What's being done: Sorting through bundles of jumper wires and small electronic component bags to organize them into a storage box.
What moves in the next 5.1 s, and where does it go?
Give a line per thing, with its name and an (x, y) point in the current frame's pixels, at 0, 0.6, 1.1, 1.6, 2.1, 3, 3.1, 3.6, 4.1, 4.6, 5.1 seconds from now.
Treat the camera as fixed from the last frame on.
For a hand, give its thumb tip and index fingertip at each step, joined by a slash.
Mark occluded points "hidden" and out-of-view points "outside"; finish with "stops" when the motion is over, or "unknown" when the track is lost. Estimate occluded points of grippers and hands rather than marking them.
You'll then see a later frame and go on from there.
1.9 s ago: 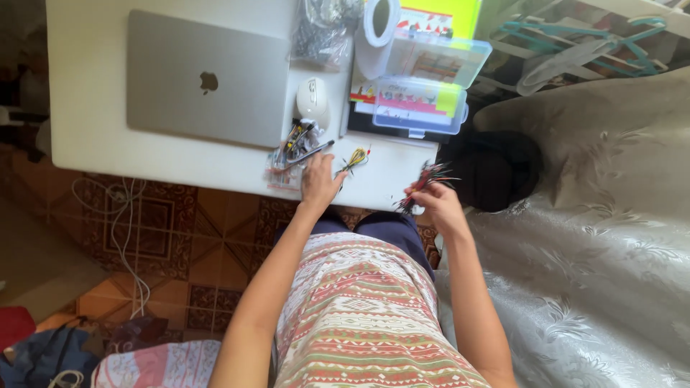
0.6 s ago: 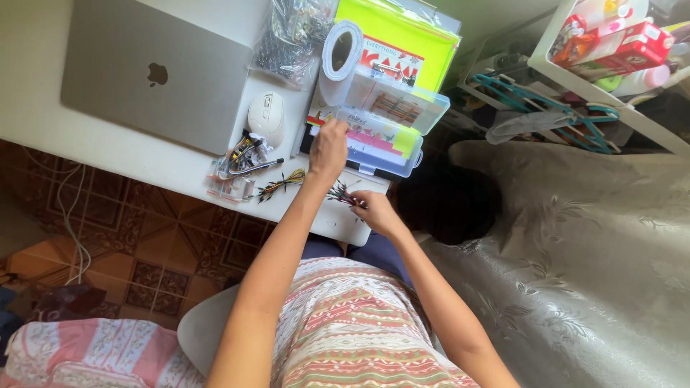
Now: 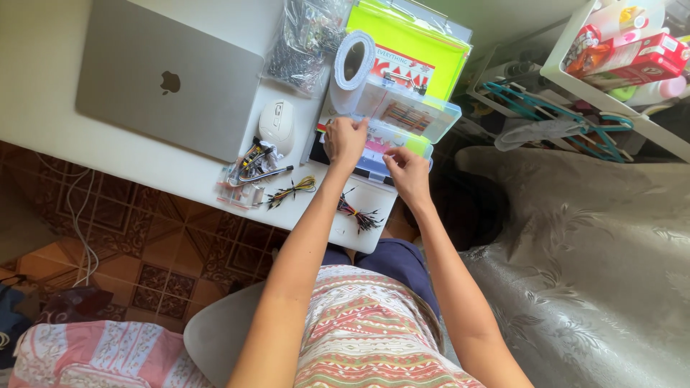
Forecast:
clear blue plastic storage box: (395, 131) (395, 131) (395, 131) (395, 131) (395, 131) (395, 131) (395, 131) (395, 131) (395, 131) (395, 131) (397, 158)
left hand: (367, 119)/(358, 130) (360, 164)/(358, 163) (343, 174)/(347, 179) (334, 176)/(334, 179) (313, 176)/(315, 178) (286, 175)/(289, 176) (294, 177)/(296, 178) (314, 185)/(315, 180) (329, 160)/(321, 146) (340, 159)/(336, 151) (333, 172)/(333, 164)
right hand: (385, 156)/(386, 153) (371, 157)/(369, 162) (351, 184)/(348, 191) (337, 188)/(337, 196) (340, 179)/(338, 180) (341, 171)/(336, 166) (325, 188)/(324, 186) (329, 191)/(323, 185) (363, 166)/(363, 140) (369, 155)/(362, 142) (418, 173)/(431, 151)

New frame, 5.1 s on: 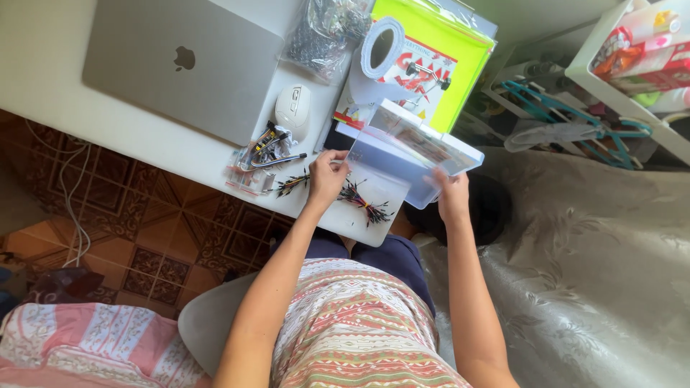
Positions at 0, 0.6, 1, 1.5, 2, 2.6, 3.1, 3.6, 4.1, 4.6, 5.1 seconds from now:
red and black jumper wire bundle: (364, 204) (364, 204) (364, 204) (364, 204) (364, 204) (364, 204) (355, 199) (395, 171) (386, 173) (380, 171) (379, 171)
clear blue plastic storage box: (408, 154) (409, 158) (345, 205) (384, 175) (415, 153) (403, 135) stops
left hand: (346, 163)/(346, 155) (343, 164)/(343, 155) (338, 156)/(343, 150) (330, 171)/(335, 163) (341, 170)/(341, 163) (347, 161)/(347, 145) (313, 184)/(316, 175) (373, 173)/(377, 168) (369, 185)/(378, 167) (357, 168)/(370, 166) (361, 157)/(358, 161)
right hand: (433, 169)/(445, 148) (425, 163)/(437, 151) (372, 220)/(367, 207) (417, 185)/(414, 174) (438, 155)/(445, 145) (427, 134)/(480, 121) (362, 220)/(364, 208) (397, 181)/(397, 169) (381, 202)/(388, 173) (397, 189)/(386, 172) (394, 188)/(387, 171)

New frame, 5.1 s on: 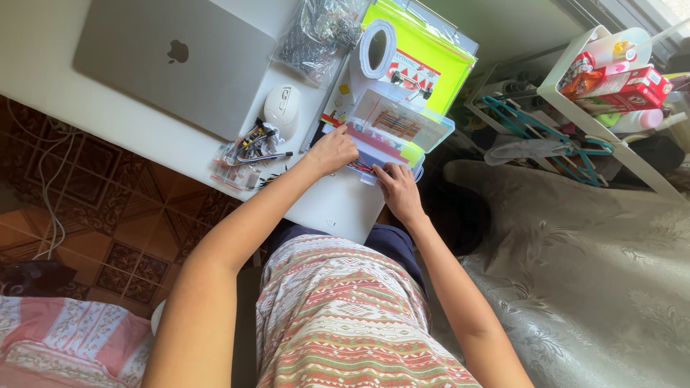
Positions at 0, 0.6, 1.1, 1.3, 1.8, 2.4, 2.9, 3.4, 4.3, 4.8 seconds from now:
yellow and green jumper wire bundle: (272, 179) (272, 179) (261, 176) (264, 183) (386, 154) (389, 152) (363, 163) (360, 164) (366, 167) (366, 167)
small bag of rainbow ribbon wires: (230, 172) (230, 172) (230, 172) (230, 172) (230, 172) (230, 172) (230, 172) (230, 172) (233, 156) (235, 146)
left hand: (348, 152)/(344, 156) (289, 149)/(299, 136) (264, 187)/(264, 177) (258, 179)/(257, 172) (354, 183)/(356, 178) (347, 171)/(358, 167) (339, 171)/(344, 165) (343, 160)/(341, 153) (273, 159)/(245, 135) (236, 149)/(234, 143)
right hand: (379, 183)/(373, 165) (347, 186)/(348, 170) (286, 178)/(285, 168) (294, 187)/(293, 180) (407, 168)/(411, 160) (401, 169)/(405, 160) (382, 172)/(381, 165) (380, 175)/(376, 161) (355, 178)/(378, 148) (338, 177)/(349, 157)

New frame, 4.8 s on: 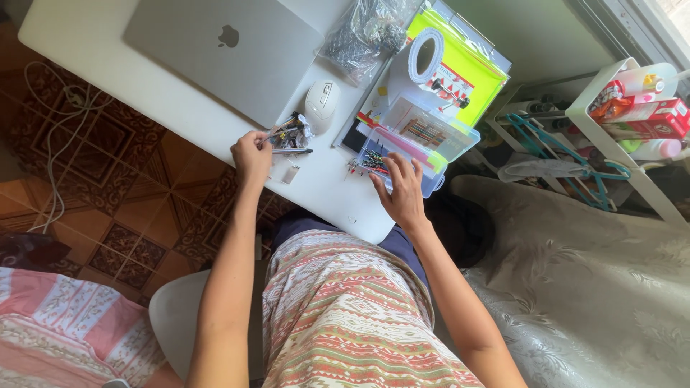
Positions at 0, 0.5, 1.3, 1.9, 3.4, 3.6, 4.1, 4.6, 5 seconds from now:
long black pin header strip: (291, 151) (292, 151) (438, 168) (397, 156) hidden hidden hidden hidden hidden
black and yellow circuit module: (287, 133) (287, 133) (287, 133) (287, 133) (390, 174) (450, 186) (436, 161) (402, 147) (397, 145)
left hand: (267, 140)/(265, 134) (310, 152)/(297, 137) (391, 175)/(400, 159) (384, 164)/(378, 153) (376, 176)/(389, 165) (393, 182)/(403, 147) (397, 183)/(412, 145) (399, 176)/(407, 161) (394, 180)/(400, 166)
right hand: (372, 177)/(385, 158) (337, 197)/(356, 153) (445, 180)/(448, 170) (411, 166)/(414, 150) (394, 188)/(395, 173) (446, 190)/(452, 180) (447, 174)/(451, 163) (415, 156)/(416, 143) (415, 149)/(415, 142)

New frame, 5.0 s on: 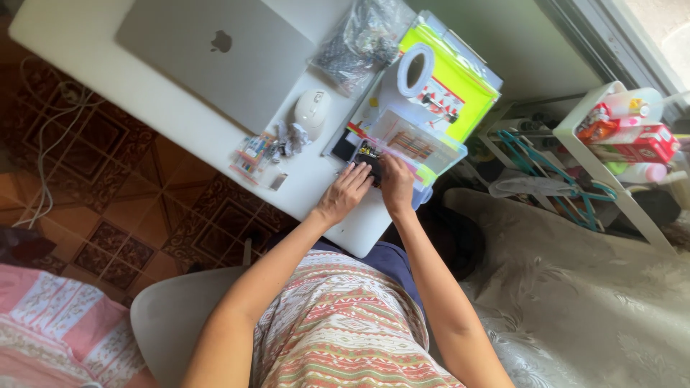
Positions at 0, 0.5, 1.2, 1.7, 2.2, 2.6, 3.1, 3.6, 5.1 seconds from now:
small bag of rainbow ribbon wires: (251, 157) (243, 156) (263, 151) (236, 154) (249, 152) (249, 170) (255, 179) (301, 189) (308, 200)
small black electronic component: hidden hidden (282, 155) (321, 208) (302, 205) hidden hidden hidden hidden
left hand: (361, 191)/(369, 177) (270, 164)/(268, 149) (264, 162)/(260, 147) (266, 161)/(261, 150) (252, 150)/(253, 142) (247, 146)/(253, 143) (252, 160)/(258, 154) (277, 171)/(279, 164) (289, 204)/(294, 193)
right hand: (383, 161)/(383, 154) (345, 169)/(342, 159) (279, 159)/(284, 148) (331, 203)/(326, 201) (295, 201)/(296, 203) (267, 175)/(288, 156) (268, 146)/(274, 146) (297, 198)/(293, 197) (314, 204)/(311, 206)

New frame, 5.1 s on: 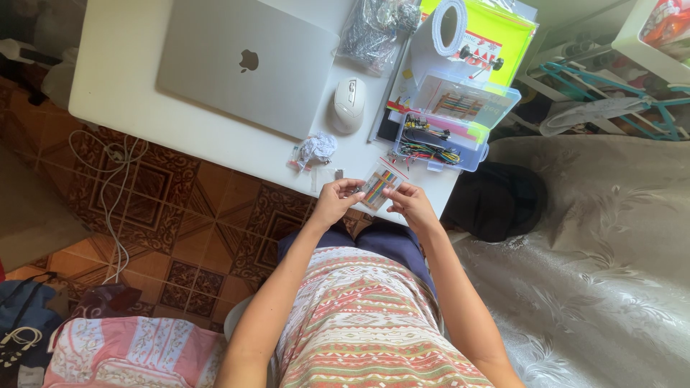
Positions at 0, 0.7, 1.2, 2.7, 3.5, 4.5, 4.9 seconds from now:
small bag of rainbow ribbon wires: (381, 186) (376, 196) (393, 196) (386, 198) (382, 199) (379, 190) (366, 189)
left hand: (364, 195)/(365, 183) (358, 199)/(365, 186) (389, 200)/(375, 204) (372, 207)/(379, 181) (377, 218)/(378, 181) (373, 200)/(373, 175) (358, 193)/(356, 169)
right hand: (388, 189)/(386, 192) (412, 186)/(402, 183) (391, 206)/(388, 205) (404, 207)/(404, 197) (399, 198)/(396, 194) (386, 186)/(384, 183) (382, 185)/(380, 183)

